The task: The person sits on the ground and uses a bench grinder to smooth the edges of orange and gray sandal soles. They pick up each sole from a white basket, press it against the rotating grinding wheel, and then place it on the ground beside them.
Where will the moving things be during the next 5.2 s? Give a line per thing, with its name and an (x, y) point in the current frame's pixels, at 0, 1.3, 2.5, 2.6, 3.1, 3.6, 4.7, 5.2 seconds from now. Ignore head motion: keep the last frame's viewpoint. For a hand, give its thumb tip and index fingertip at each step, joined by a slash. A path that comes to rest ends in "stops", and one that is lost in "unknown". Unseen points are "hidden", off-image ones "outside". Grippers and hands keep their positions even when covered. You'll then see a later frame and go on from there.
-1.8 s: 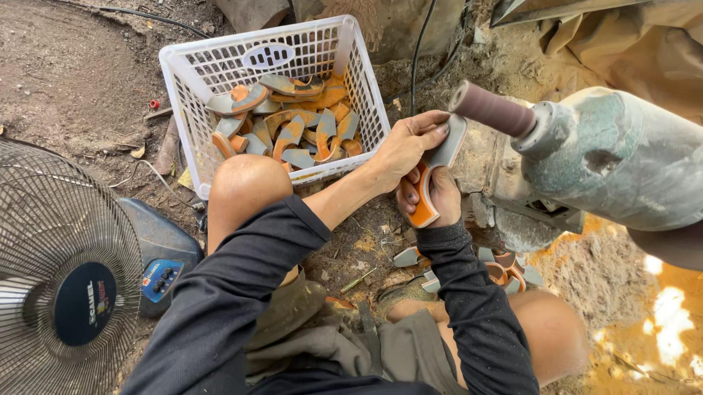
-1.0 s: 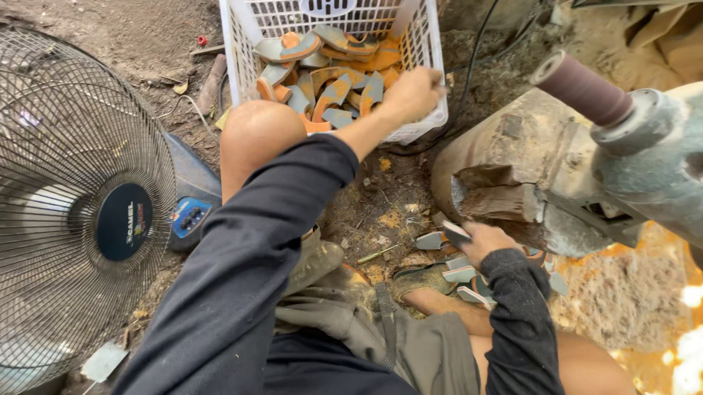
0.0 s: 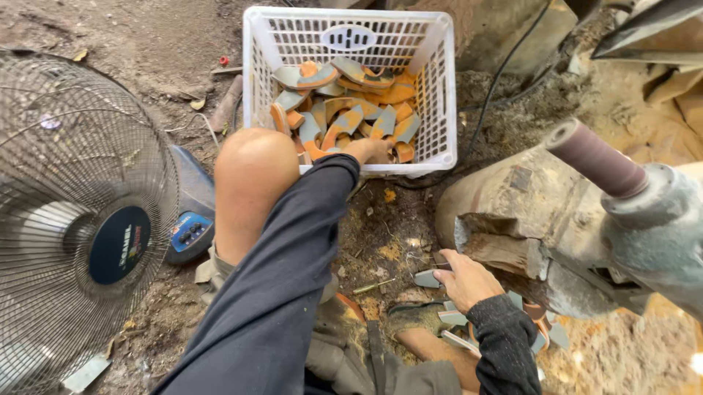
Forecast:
orange and gray sandal piece: (379, 143) (485, 184) (487, 181) (487, 180) (506, 155) (527, 127) (495, 189) (486, 188)
left hand: (391, 164)/(394, 144) (503, 158)/(515, 163) (506, 143)/(512, 160) (506, 142)/(512, 158) (512, 113)/(521, 126) (527, 98)/(531, 106) (502, 165)/(515, 161) (504, 166)/(516, 154)
right hand: (436, 273)/(443, 253) (447, 191)/(458, 184) (451, 195)/(448, 198) (451, 200)/(446, 202) (474, 181)/(466, 185) (485, 162)/(481, 166) (444, 195)/(442, 200) (421, 183)/(437, 169)

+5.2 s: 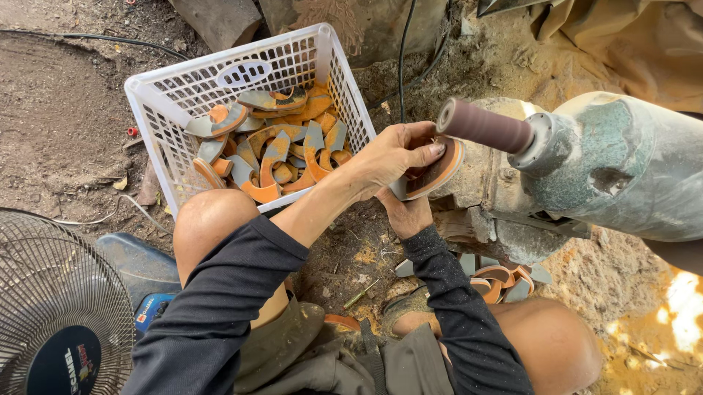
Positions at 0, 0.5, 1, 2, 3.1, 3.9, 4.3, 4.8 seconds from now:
orange and gray sandal piece: (435, 173) (431, 171) (441, 131) (465, 202) (590, 359) (596, 357) (588, 358) (585, 353)
left hand: (442, 151)/(451, 136) (438, 118)/(445, 129) (442, 80)/(446, 93) (489, 186)/(486, 187) (545, 394)/(625, 392) (554, 354)/(609, 320) (550, 345)/(577, 309) (552, 338)/(578, 305)
right hand: (376, 184)/(389, 166) (391, 187)/(390, 172) (410, 162)/(406, 175) (417, 215)/(427, 195) (585, 310)/(632, 330) (628, 339)/(689, 372) (628, 353)/(686, 381) (620, 343)/(690, 375)

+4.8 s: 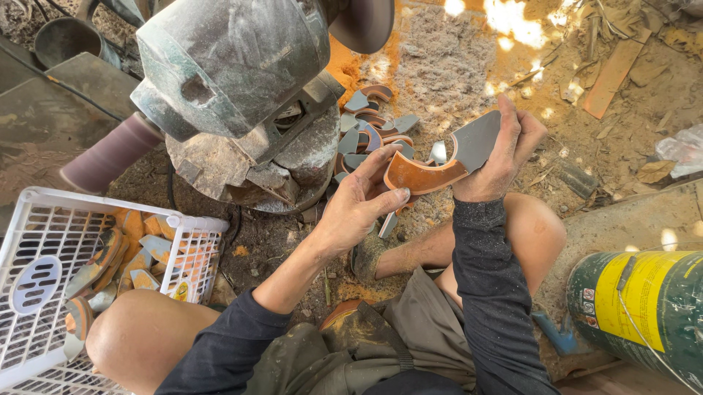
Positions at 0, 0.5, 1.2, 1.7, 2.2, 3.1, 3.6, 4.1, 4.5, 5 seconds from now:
orange and gray sandal piece: (446, 167) (436, 152) (399, 146) (418, 151) (431, 152) (372, 155) (355, 138) (364, 174) (419, 164) (407, 164)
left hand: (405, 194)/(403, 146) (400, 183)/(403, 137) (397, 163)/(389, 114) (415, 189)/(387, 176) (427, 199)/(396, 182) (332, 169)/(342, 140) (317, 118)/(334, 95) (347, 152)/(358, 128) (402, 176)/(411, 134) (391, 172)/(400, 127)
right hand: (465, 125)/(506, 94) (454, 122)/(510, 94) (416, 137)/(421, 109) (426, 145)/(411, 131) (413, 150)/(399, 131) (360, 191)/(354, 158) (335, 197)/(331, 166) (345, 185)/(339, 156) (362, 173)/(358, 145) (381, 167)/(365, 148)

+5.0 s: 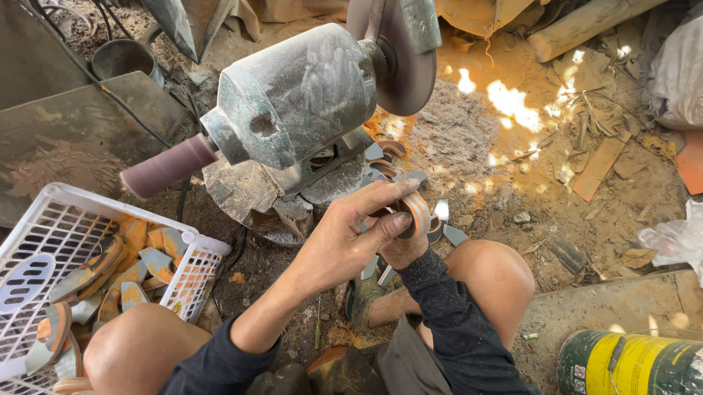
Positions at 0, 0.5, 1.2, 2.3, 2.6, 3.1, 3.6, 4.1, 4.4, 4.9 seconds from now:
orange and gray sandal piece: (413, 214) (406, 213) (392, 201) (242, 201) (241, 196) (220, 193) (205, 169) (211, 183) (221, 198) (244, 206)
left hand: (405, 223)/(418, 184) (400, 221)/(413, 182) (403, 224)/(398, 178) (213, 189)/(226, 183) (208, 181)/(219, 169) (182, 159)/(197, 161) (162, 141)/(179, 143) (170, 153)/(188, 152) (183, 168)/(203, 169) (213, 189)/(222, 177)
right hand: (385, 211)/(372, 191) (363, 223)/(358, 200) (352, 217)/(354, 200) (219, 251)/(222, 221) (219, 247)/(224, 217) (204, 230)/(201, 230) (201, 201)/(198, 207) (199, 222)/(201, 229) (199, 241)/(200, 244) (236, 254)/(228, 248)

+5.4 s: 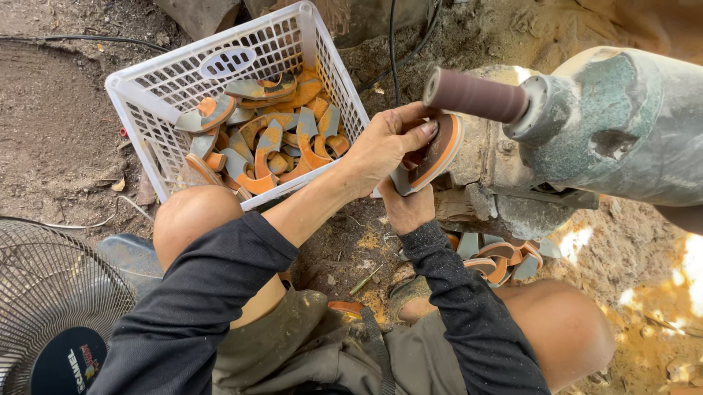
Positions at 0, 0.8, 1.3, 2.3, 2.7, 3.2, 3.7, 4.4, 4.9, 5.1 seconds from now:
orange and gray sandal piece: (434, 157) (443, 119) (438, 140) (449, 162) (448, 159) (446, 144) (455, 87) (452, 152) (446, 164) (443, 167)
left hand: (433, 127)/(447, 110) (440, 65)/(448, 69) (439, 95)/(452, 93) (434, 119)/(460, 108) (432, 116)/(457, 105) (435, 77)/(451, 79) (445, 31)/(464, 33) (440, 84)/(460, 81) (428, 123)/(448, 118) (425, 127)/(447, 120)
right hand: (382, 178)/(387, 169) (411, 143)/(405, 154) (410, 164)/(405, 169) (468, 178)/(464, 182) (470, 175)/(464, 182) (466, 146)/(448, 163) (469, 120)/(451, 117) (470, 155)/(452, 167) (470, 183)/(454, 185) (464, 184)/(449, 187)

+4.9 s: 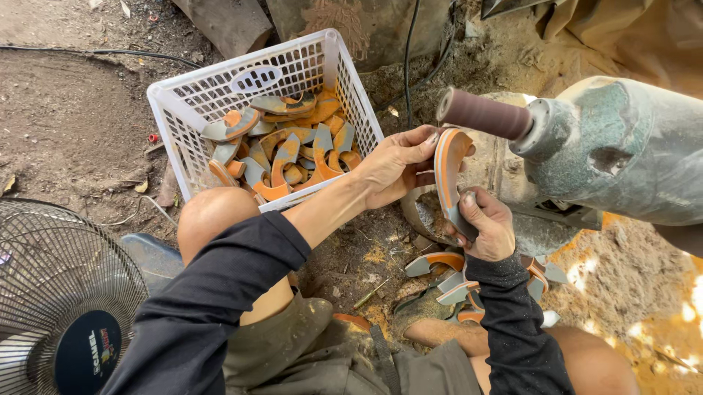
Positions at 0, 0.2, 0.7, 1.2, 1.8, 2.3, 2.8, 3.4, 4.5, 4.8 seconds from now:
orange and gray sandal piece: (448, 178) (446, 180) (439, 172) (442, 151) (446, 142) (443, 169) (426, 181) (434, 177) (438, 174) (433, 177)
left hand: (433, 138)/(451, 136) (430, 142)/(450, 137) (434, 132)/(449, 127) (442, 94)/(441, 104) (447, 90)/(446, 92) (437, 129)/(440, 129) (431, 151)/(433, 152) (438, 133)/(453, 127) (442, 129)/(458, 123) (434, 136)/(448, 133)
right hand: (471, 196)/(456, 199) (465, 197)/(451, 201) (450, 194)/(434, 186) (454, 161)/(434, 170) (458, 149)/(437, 156) (455, 189)/(433, 195) (449, 179)/(434, 164) (450, 159)/(428, 161) (455, 156)/(431, 162) (456, 168)/(425, 175)

